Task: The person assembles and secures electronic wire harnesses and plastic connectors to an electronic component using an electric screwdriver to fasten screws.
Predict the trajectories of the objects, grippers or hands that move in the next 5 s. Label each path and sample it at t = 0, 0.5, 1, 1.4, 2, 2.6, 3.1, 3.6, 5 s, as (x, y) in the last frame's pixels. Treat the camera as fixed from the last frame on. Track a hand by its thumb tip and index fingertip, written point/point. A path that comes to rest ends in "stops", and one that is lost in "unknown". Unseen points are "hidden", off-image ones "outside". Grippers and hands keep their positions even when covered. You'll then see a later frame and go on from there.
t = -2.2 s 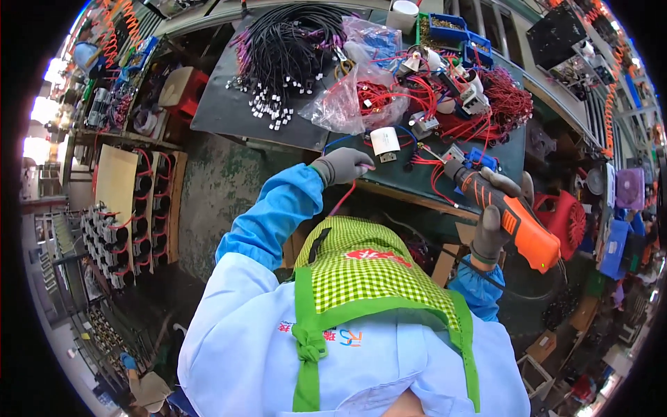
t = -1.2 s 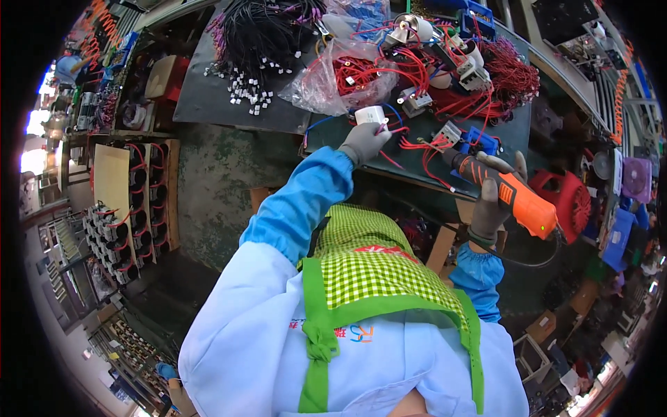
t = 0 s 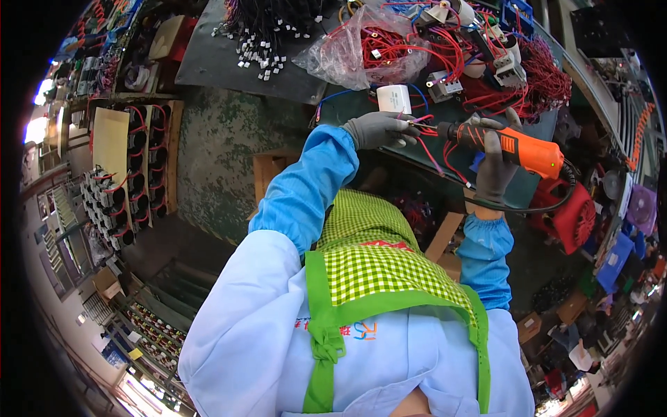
orange electric screwdriver: (504, 145) (506, 136) (511, 140) (510, 137) (513, 135) (515, 133) (502, 120) (499, 111) (453, 74)
short red wire with ring terminal: (425, 148) (387, 118) (376, 123) (385, 126) (383, 123) (373, 135) (374, 134) (395, 117) (355, 124)
white cylindrical capacitor with wire harness: (394, 100) (394, 100) (403, 106) (399, 112) (403, 115) (400, 119) (404, 114) stops
left hand: (407, 126)/(416, 126) (396, 131)/(393, 113) (401, 118)/(389, 94) (397, 110)/(386, 107) (404, 113)/(397, 96) (408, 113)/(402, 112) (398, 115)/(396, 116) (397, 121)/(395, 117) (413, 121)/(396, 96)
right hand: (490, 133)/(501, 112) (492, 123)/(508, 101) (500, 128)/(516, 107) (510, 125)/(517, 111) (524, 126)/(521, 119) (526, 119)/(523, 115) (508, 106)/(509, 100) (497, 97)/(503, 88) (419, 81)/(431, 54)

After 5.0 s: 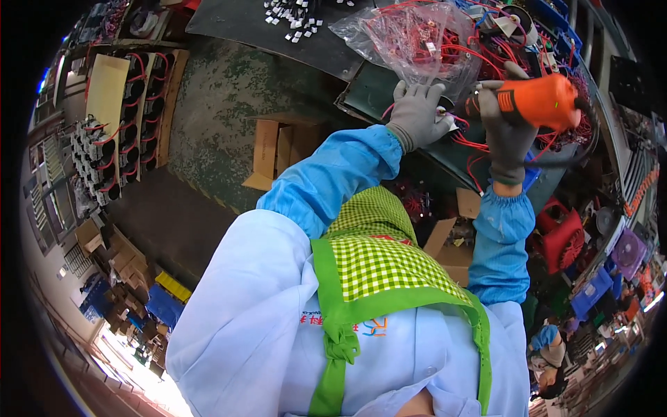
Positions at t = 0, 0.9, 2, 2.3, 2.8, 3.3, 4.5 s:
orange electric screwdriver: (521, 101) (522, 129) (525, 124) (533, 127) (561, 299) (499, 266) (445, 142)
white cylindrical capacitor with wire harness: (444, 117) (446, 132) (443, 132) (443, 132) (445, 121) (625, 94) (537, 31)
left hand: (450, 123)/(439, 92) (437, 145)/(462, 115) (443, 145)/(456, 112) (440, 143)/(457, 114) (444, 140)/(456, 99) unknown
right hand: (485, 95)/(504, 72) (488, 115)/(511, 85) (498, 110)/(513, 91) (500, 114)/(515, 91) (529, 256)/(575, 241) (472, 254)/(492, 238) (446, 146)/(435, 131)

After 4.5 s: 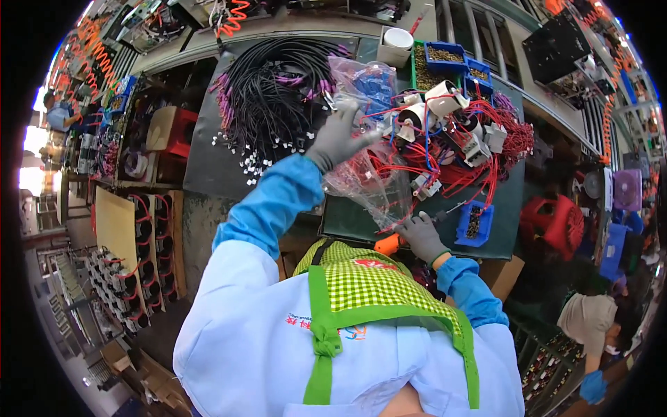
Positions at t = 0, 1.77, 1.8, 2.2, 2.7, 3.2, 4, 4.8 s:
orange electric screwdriver: (401, 238) (229, 160) (231, 158) (233, 159) (226, 162) stops
left hand: (378, 139)/(360, 102) (232, 157)/(231, 158) (235, 155)/(233, 156) (233, 154)/(226, 157) (249, 206)/(245, 200) (283, 324)/(278, 318) (265, 345)/(262, 343) (241, 277)/(241, 268)
right hand: (409, 235)/(396, 228) (411, 312)/(421, 306) (406, 317)/(416, 311) (387, 328)/(395, 324) (369, 360)/(375, 355) (374, 386)/(377, 384) (381, 356)/(387, 348) (318, 356)/(324, 352)

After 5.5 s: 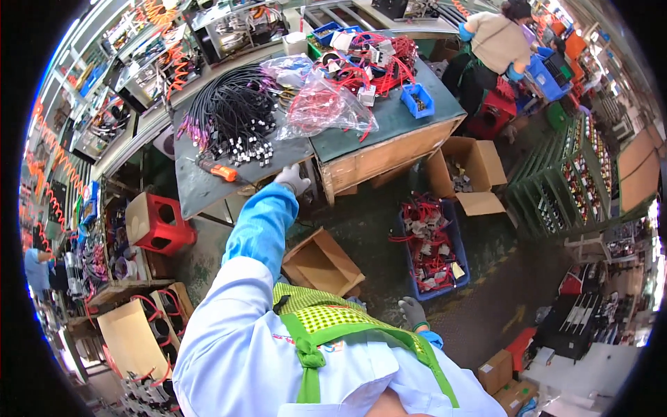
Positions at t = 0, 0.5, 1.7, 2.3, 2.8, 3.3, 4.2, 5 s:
clear bag of red wires: (323, 108) (326, 108) (299, 115) (294, 116) (287, 99) stops
clear bag of blue wires: (289, 72) (289, 72) (286, 74) (304, 75) (307, 69) (297, 31) (332, 120) (318, 112)
small blue bin of screws: (417, 100) (417, 100) (417, 100) (417, 100) (417, 100) (417, 100) (417, 100) (402, 111)
grey contactor with red wires: (366, 95) (366, 95) (366, 95) (366, 95) (366, 95) (350, 110) (342, 88) (342, 88)
left hand: (309, 181)/(297, 165) (309, 132)/(315, 126) (290, 93)/(291, 79) (307, 58)/(304, 58) (309, 51)/(309, 52) (283, 8)/outside (339, 99)/(338, 101) (295, 106)/(300, 100)
right hand: (401, 302)/(404, 298) (357, 228)/(374, 218) (316, 130)/(339, 128) (290, 139)/(294, 142) (303, 126)/(310, 133) (333, 108)/(336, 115) (332, 144)/(347, 139) (394, 121)/(403, 124)

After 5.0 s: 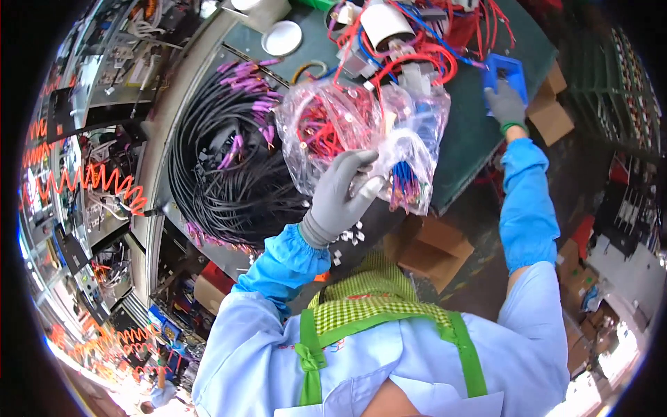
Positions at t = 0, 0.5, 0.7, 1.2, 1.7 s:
clear bag of blue wires: (409, 151) (402, 170) stops
small blue bin of screws: (504, 79) (461, 138) stops
left hand: (384, 187)/(377, 157) (363, 280)/(369, 267) (356, 285)/(362, 273) (349, 327)/(344, 317) (275, 323)/(272, 314)
right hand: (489, 89)/(497, 87) (502, 208)/(509, 197) (474, 269)/(476, 266) (430, 300)/(430, 297) (309, 298)/(312, 283)

